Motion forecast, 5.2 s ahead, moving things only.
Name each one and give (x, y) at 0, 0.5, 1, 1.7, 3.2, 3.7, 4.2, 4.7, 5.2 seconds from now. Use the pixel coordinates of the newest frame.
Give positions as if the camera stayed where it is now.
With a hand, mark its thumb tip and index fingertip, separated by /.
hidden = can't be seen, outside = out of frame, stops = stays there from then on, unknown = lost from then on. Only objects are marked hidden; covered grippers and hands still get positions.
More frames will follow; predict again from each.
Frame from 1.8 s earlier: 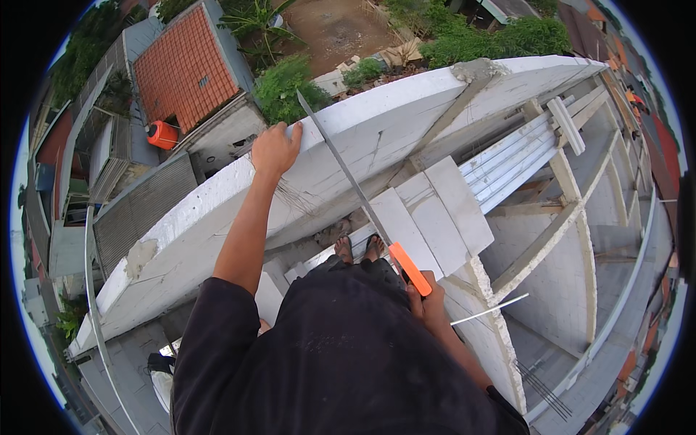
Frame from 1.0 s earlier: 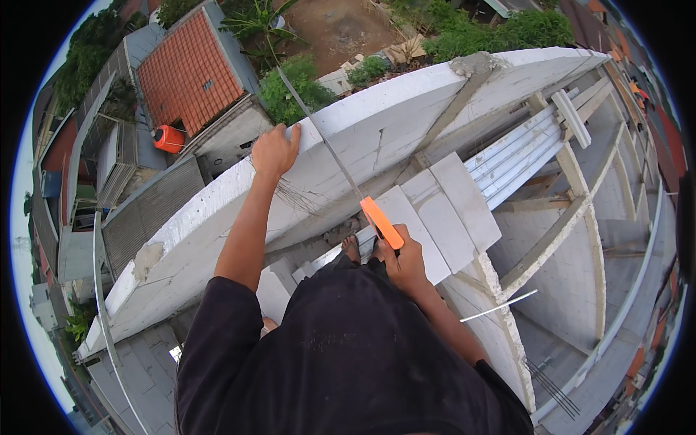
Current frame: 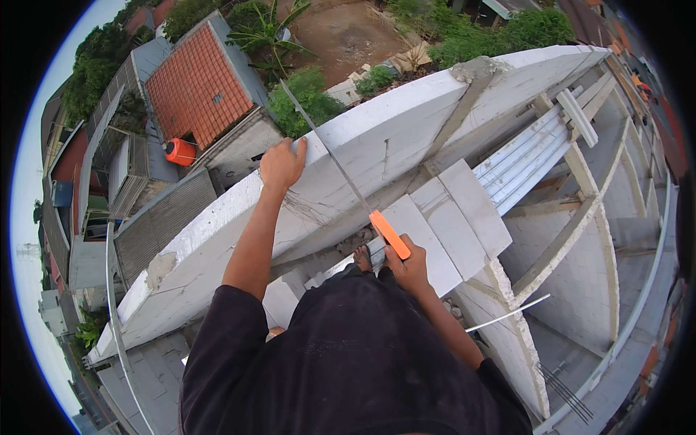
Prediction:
hand saw with orange handle: (352, 185) (352, 186) (351, 188) (363, 200) (371, 203) (359, 190) (362, 199) (356, 192) (354, 189)
right hand: (386, 247)/(392, 250) (385, 252)/(392, 254) (385, 251)/(390, 253) (397, 263)/(403, 265) (412, 277)/(419, 254) (395, 244)/(402, 236) (402, 263)/(408, 247) (398, 263)/(405, 242) (395, 260)/(402, 241)

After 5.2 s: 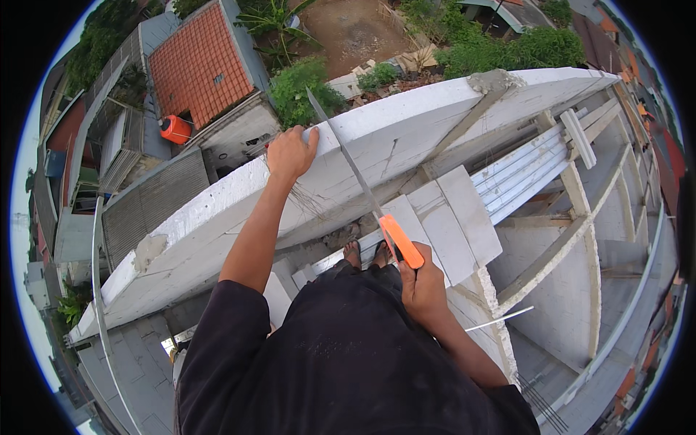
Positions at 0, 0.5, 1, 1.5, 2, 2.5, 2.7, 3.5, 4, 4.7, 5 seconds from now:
hand saw with orange handle: (364, 186) (361, 179) (354, 170) (349, 163) (349, 166) (349, 169) (356, 181) (349, 160) (348, 154) (370, 203) (347, 159)
right hand: (400, 262)/(407, 243) (392, 249)/(397, 233) (382, 234)/(386, 225) (377, 221)/(385, 224) (376, 224)/(384, 227) (374, 233)/(379, 235) (387, 250)/(390, 250) (370, 221)/(380, 224) (373, 204)/(386, 207) (400, 266)/(403, 266) (370, 220)/(379, 225)

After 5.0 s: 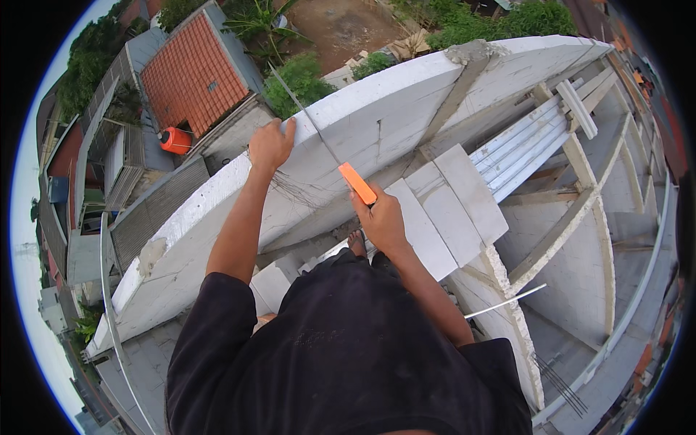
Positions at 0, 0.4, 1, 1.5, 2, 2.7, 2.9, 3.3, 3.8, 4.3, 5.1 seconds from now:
hand saw with orange handle: (327, 146) (337, 162) (327, 147) (340, 165) (317, 128) (348, 175) (331, 145) (341, 168) (333, 148) (329, 147) (348, 173)
right hand: (356, 204)/(367, 208) (364, 219)/(371, 222) (354, 200)/(362, 205) (369, 226)/(376, 215) (345, 176)/(355, 167) (380, 243)/(389, 230) (354, 199)/(364, 190) (371, 233)/(379, 222) (351, 189)/(362, 183) (358, 201)/(367, 192) (371, 231)/(379, 221)

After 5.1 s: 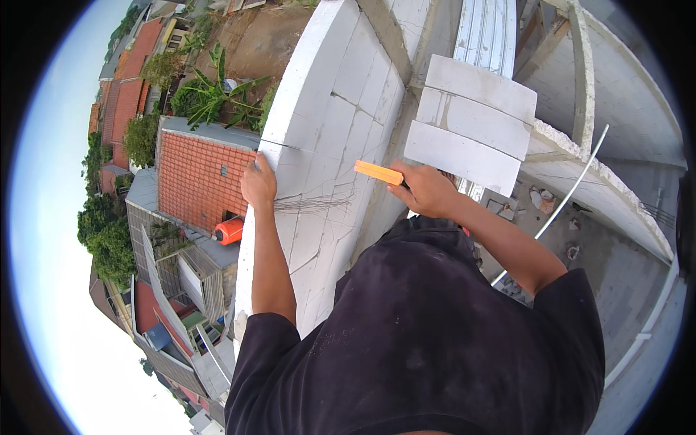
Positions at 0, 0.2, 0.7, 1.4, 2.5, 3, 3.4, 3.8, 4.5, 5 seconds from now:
hand saw with orange handle: (327, 158) (307, 159) (347, 86) (282, 172) (289, 180) (287, 179) (282, 176) (327, 188) (290, 174) (293, 181)
left hand: (261, 152)/(257, 164) (259, 153)/(257, 166) (266, 152)/(266, 165) (264, 160)/(258, 171) (258, 160)/(257, 171) (260, 159)/(258, 170) (260, 159)/(258, 169) (258, 163)/(257, 171) (255, 160)/(258, 167) (240, 166)/(247, 178)
right hand: (387, 189)/(390, 174) (361, 186)/(365, 173) (461, 261)/(453, 172) (355, 203)/(348, 179) (348, 212)/(346, 187) (348, 215)/(345, 190) (347, 214)/(345, 189) (390, 227)/(385, 203) (365, 199)/(364, 187) (366, 211)/(363, 191)

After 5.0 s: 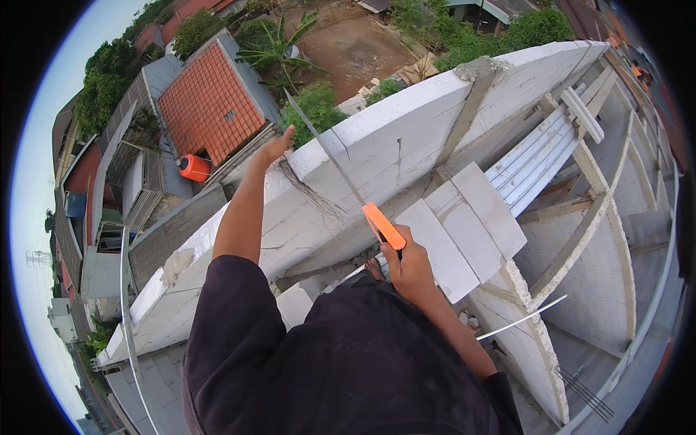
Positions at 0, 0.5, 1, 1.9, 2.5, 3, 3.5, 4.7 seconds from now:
hand saw with orange handle: (349, 181) (367, 208) (375, 212) (370, 204) (360, 193) (354, 175) (356, 162) (378, 217)
left hand: (297, 127)/(286, 140) (330, 178)/(303, 143) (329, 173)/(303, 148) stops
right hand: (385, 244)/(391, 229) (397, 276)/(404, 260) (407, 276)/(413, 260) (393, 271)/(401, 258) (382, 248)/(393, 237) (373, 242)/(384, 229) (364, 229)/(378, 218) (399, 273)/(408, 263)

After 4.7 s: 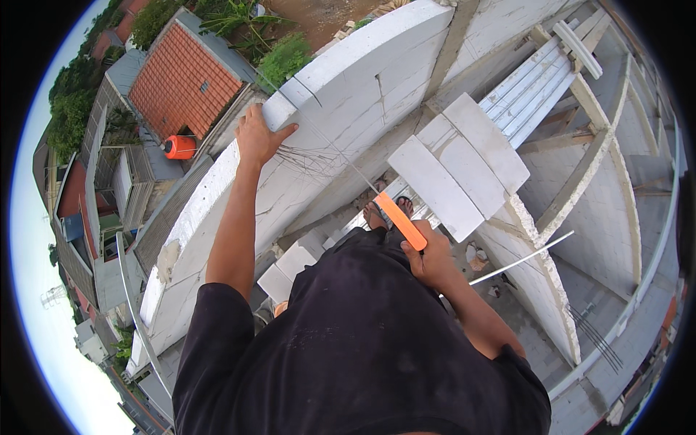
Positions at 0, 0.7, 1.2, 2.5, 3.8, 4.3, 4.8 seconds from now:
hand saw with orange handle: (356, 170) (313, 124) (305, 118) (339, 150) (345, 159) (337, 154) (334, 151)
right hand: (390, 231)/(399, 216) (345, 184)/(359, 173) (341, 178)/(352, 166) (386, 212)/(392, 203) (372, 224)/(384, 207) (373, 216)/(388, 203) (372, 209)/(384, 197)

